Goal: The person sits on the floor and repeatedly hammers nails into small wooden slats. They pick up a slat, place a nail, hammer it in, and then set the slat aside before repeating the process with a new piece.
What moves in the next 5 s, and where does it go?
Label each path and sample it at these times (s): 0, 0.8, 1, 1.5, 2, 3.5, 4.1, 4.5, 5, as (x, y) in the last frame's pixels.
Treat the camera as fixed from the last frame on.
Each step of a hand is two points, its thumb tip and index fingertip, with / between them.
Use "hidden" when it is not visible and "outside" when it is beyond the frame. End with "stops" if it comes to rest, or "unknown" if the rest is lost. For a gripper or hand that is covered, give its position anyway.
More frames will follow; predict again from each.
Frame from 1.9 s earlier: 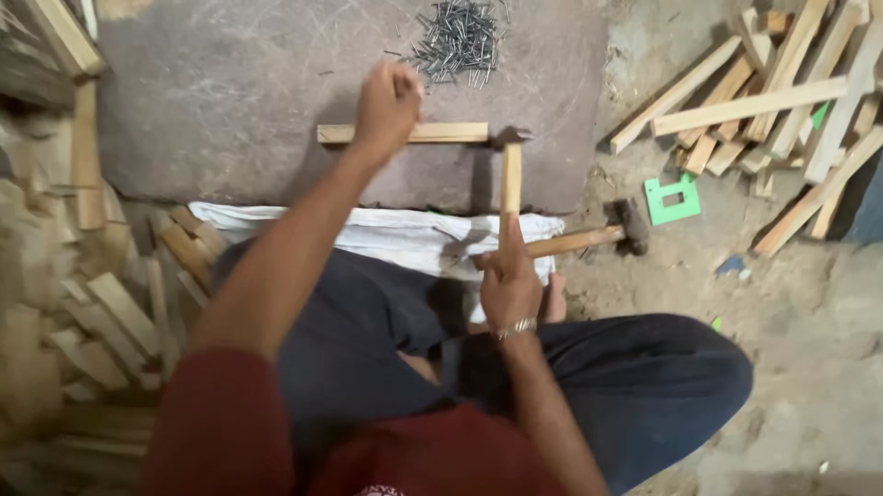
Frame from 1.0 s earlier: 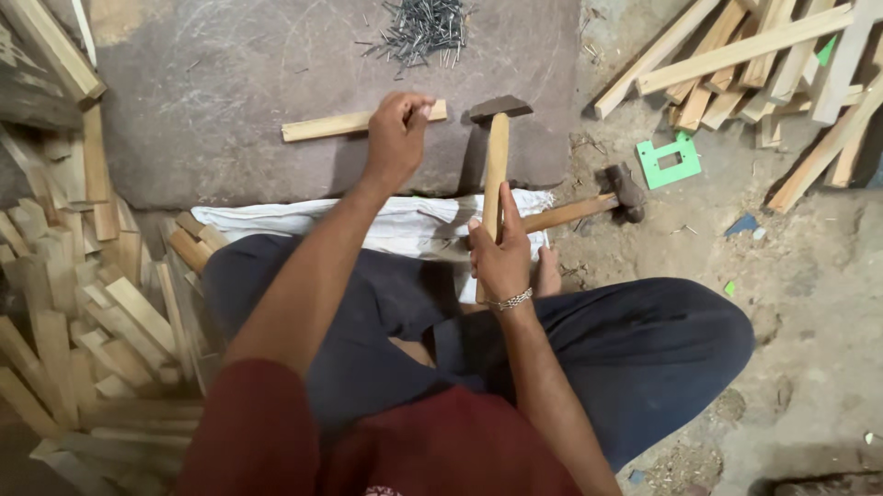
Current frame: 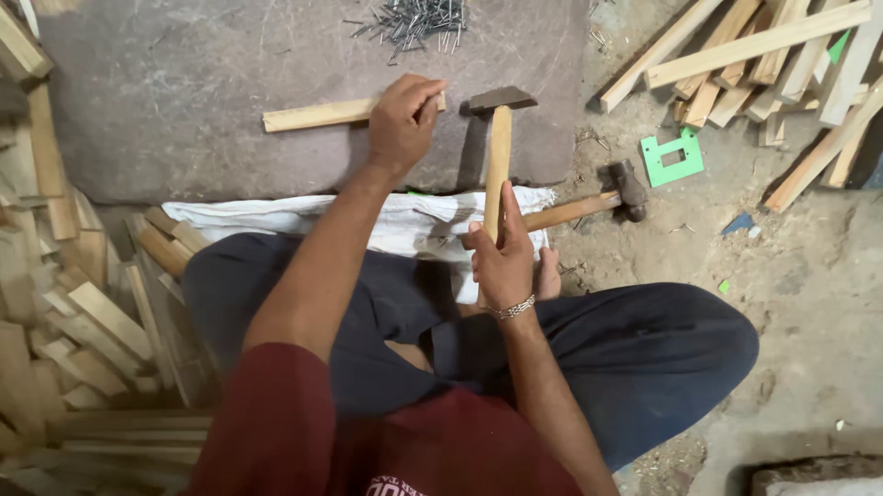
hammer with light wooden handle: (498, 168) (487, 126) (506, 144) (462, 154) (496, 207) (495, 208) (499, 202) (499, 202) (491, 202)
pale yellow wooden slat: (355, 112) (350, 109) (355, 113) (351, 112) (356, 107) hidden hidden (815, 58) (815, 58)
orange-brown wooden slat: hidden hidden hidden hidden hidden (90, 303) (285, 96) (369, 119) (363, 140)
left hand: (433, 98)/(442, 81) (433, 104)/(411, 45) (420, 106)/(399, 44) (413, 105)/(396, 42) (367, 126)/(366, 97) (106, 295)/(93, 298) (334, 110)/(305, 95) (396, 119)/(398, 103) (371, 147)/(376, 141)
right hand: (474, 226)/(508, 183) (474, 214)/(496, 165) (469, 215)/(488, 175) (461, 222)/(472, 174) (472, 252)/(507, 215) (478, 235)/(474, 227) (491, 225)/(481, 215) (492, 222)/(482, 213) (484, 224)/(474, 213)

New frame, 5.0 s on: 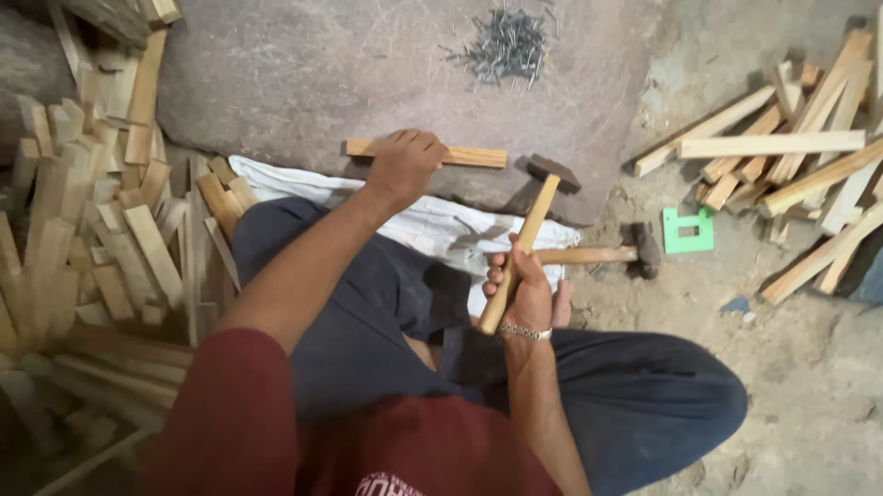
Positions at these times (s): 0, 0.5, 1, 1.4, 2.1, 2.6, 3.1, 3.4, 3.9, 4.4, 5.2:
hammer with light wooden handle: (530, 230) (531, 232) (532, 229) (512, 222) (532, 239) (526, 237) (549, 177) (535, 170) (562, 163) (548, 199) (543, 249)
orange-brown wooden slat: (426, 153) (437, 121) (437, 121) (437, 121) (435, 129) (432, 126) (425, 127) (425, 121) (422, 124) (425, 126) (419, 152)
left hand: (435, 160)/(441, 155) (463, 83)/(459, 84) (472, 79)/(466, 74) (466, 118)/(471, 110) (503, 135)/(515, 128) (504, 135)/(515, 128) (504, 141)/(505, 97) (501, 138)/(500, 88) (492, 135)/(488, 79) (492, 137)/(497, 98) (385, 122)/(355, 101)
right hand: (520, 249)/(512, 237) (521, 248)/(518, 235) (511, 245)/(512, 242) (491, 245)/(502, 226) (514, 255)/(513, 256) (517, 254)/(533, 229) (516, 228)/(558, 192) (508, 223)/(538, 180) (522, 222)/(561, 190) (514, 254)/(553, 220) (517, 268)/(562, 239)

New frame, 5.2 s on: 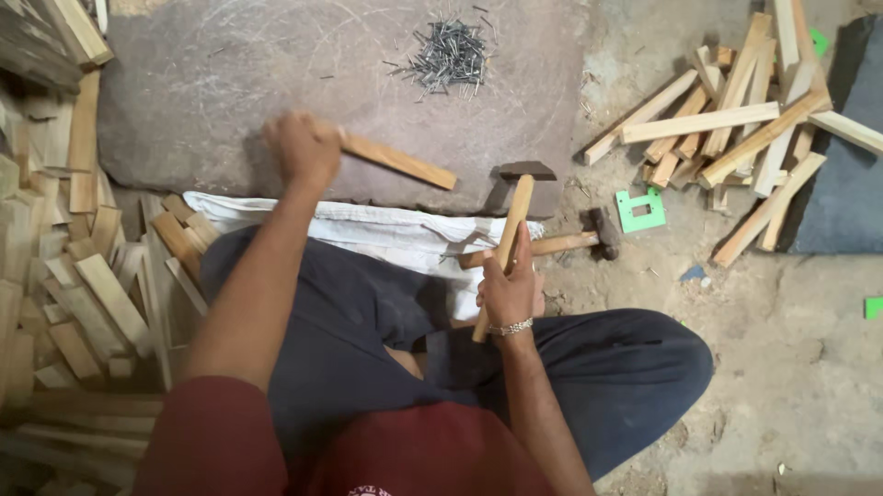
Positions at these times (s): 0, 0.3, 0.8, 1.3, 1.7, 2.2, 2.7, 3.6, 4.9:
hammer with light wooden handle: (509, 234) (513, 233) (510, 229) (497, 236) (496, 225) (513, 222) (517, 221) (530, 148) (506, 249)
orange-brown wooden slat: (379, 154) (393, 146) (405, 136) (405, 136) (405, 136) (417, 125) (418, 124) (403, 119) (416, 138)
left hand: (341, 129)/(309, 110) (414, 165)/(414, 140) (416, 77)/(406, 73) (411, 86)/(410, 82) (438, 126)/(442, 111) (479, 125)/(482, 117) (481, 125)/(486, 115) (478, 127)/(471, 74) (410, 151)/(408, 131)
right hand: (487, 255)/(526, 223) (492, 251)/(529, 219) (483, 253)/(519, 227) (482, 281)/(505, 242) (476, 239)/(509, 208) (491, 243)/(525, 214) (492, 241)/(527, 213) (500, 203)/(532, 166) (488, 263)/(516, 236)

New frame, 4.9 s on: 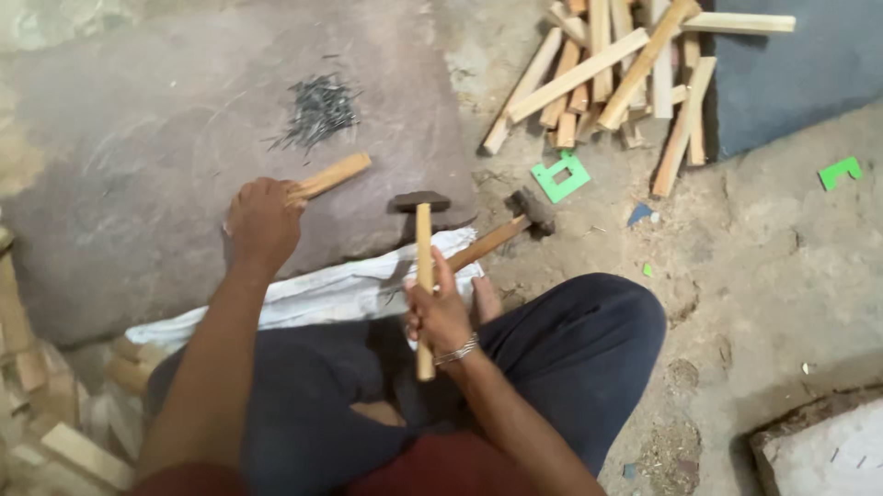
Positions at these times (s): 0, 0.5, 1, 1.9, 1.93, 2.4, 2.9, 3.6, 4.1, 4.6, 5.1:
hammer with light wooden handle: (425, 266) (427, 269) (433, 241) (417, 251) (416, 249) (415, 242) (411, 242) (404, 243) (406, 252) (407, 252) (404, 233)
orange-brown wooden slat: (299, 193) (655, 38) hidden hidden hidden (616, 64) stops
light wooden slat with orange tip: hidden hidden hidden (16, 339) (11, 316) (283, 182) (290, 187) (290, 187) (285, 190) stops
left hand: (302, 206)/(291, 188) (605, 89)/(596, 59) (35, 371)/(36, 374) outside outside (322, 187)/(321, 181) (316, 112)/(291, 84) (295, 85)/(293, 82) (345, 164)/(345, 158) (351, 158)/(350, 151) (355, 163)/(348, 152)
right hand: (408, 287)/(433, 249) (414, 281)/(434, 242) (430, 265)/(425, 252) (403, 272)/(425, 234) (404, 271)/(425, 234) (403, 263)/(429, 227) (395, 264)/(423, 226) (387, 273)/(415, 226) (394, 285)/(419, 237) (393, 275)/(419, 236) (388, 267)/(410, 220)

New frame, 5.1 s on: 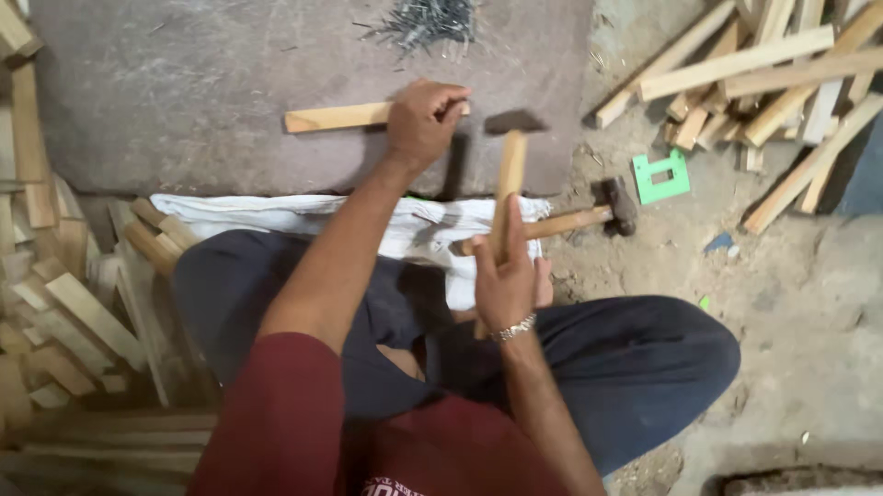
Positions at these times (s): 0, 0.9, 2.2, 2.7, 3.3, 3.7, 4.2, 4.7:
hammer with light wooden handle: (506, 200) (485, 157) (504, 212) (502, 214) (509, 203) (506, 212) (497, 211) (499, 204)
light wooden slat with orange tip: (377, 114) (371, 116) (382, 82) (388, 98) (380, 111) (380, 111) (380, 111) (371, 118)
left hand: (464, 100)/(462, 85) (436, 106)/(422, 41) (322, 111)/(310, 100) (369, 113)/(377, 89) (411, 34)/(408, 31) (403, 33)/(397, 35) (430, 140)/(438, 121) (450, 104)/(459, 94)
right hand: (477, 231)/(519, 187) (477, 199)/(499, 149) (478, 244)/(516, 206) (475, 234)/(518, 194) (482, 228)/(527, 189) (480, 237)/(523, 192) (473, 240)/(510, 199) (473, 235)/(513, 192)

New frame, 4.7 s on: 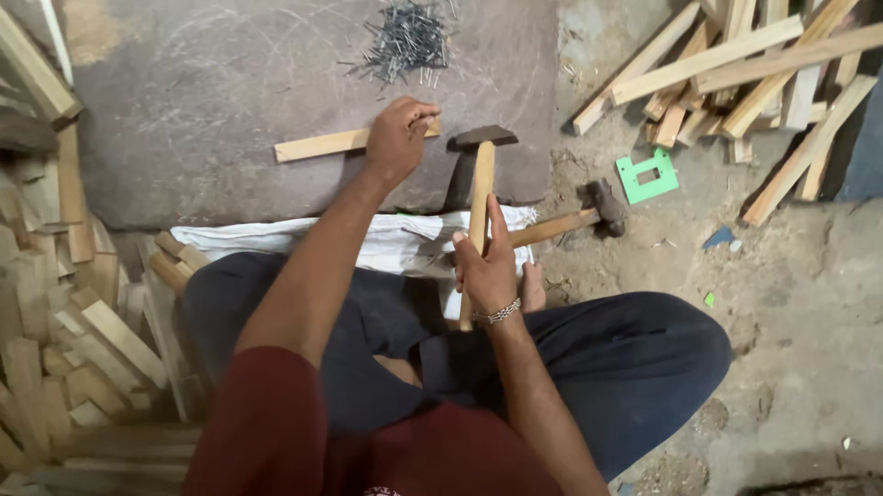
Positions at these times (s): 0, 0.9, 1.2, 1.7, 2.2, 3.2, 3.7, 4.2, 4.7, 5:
hammer with light wooden handle: (479, 207) (465, 150) (460, 153) (462, 167) (468, 240) (487, 211) (471, 230) (482, 227) (488, 215) (487, 212)
light wooden slat with orange tip: (357, 139) (348, 137) (348, 136) (354, 138) (333, 145) hidden hidden hidden hidden hidden
golden orange wooden slat: hidden hidden hidden hidden hidden hidden (197, 291) (119, 190) (351, 128) (357, 133)
left hand: (427, 120)/(434, 110) (425, 124)/(407, 75) (422, 122)/(396, 64) (412, 128)/(390, 69) (336, 161)/(341, 143) (109, 217)/(98, 229) (182, 278)/(181, 282) (87, 188)/(100, 170) (364, 147)/(371, 127) (399, 97)/(390, 97)
right hand: (455, 237)/(492, 195) (448, 213)/(472, 165) (449, 208)/(462, 153) (455, 219)/(467, 170) (448, 266)/(479, 225) (478, 239)/(501, 209) (453, 250)/(481, 212) (463, 245)/(495, 209) (467, 232)/(504, 201) (466, 230)/(503, 199)

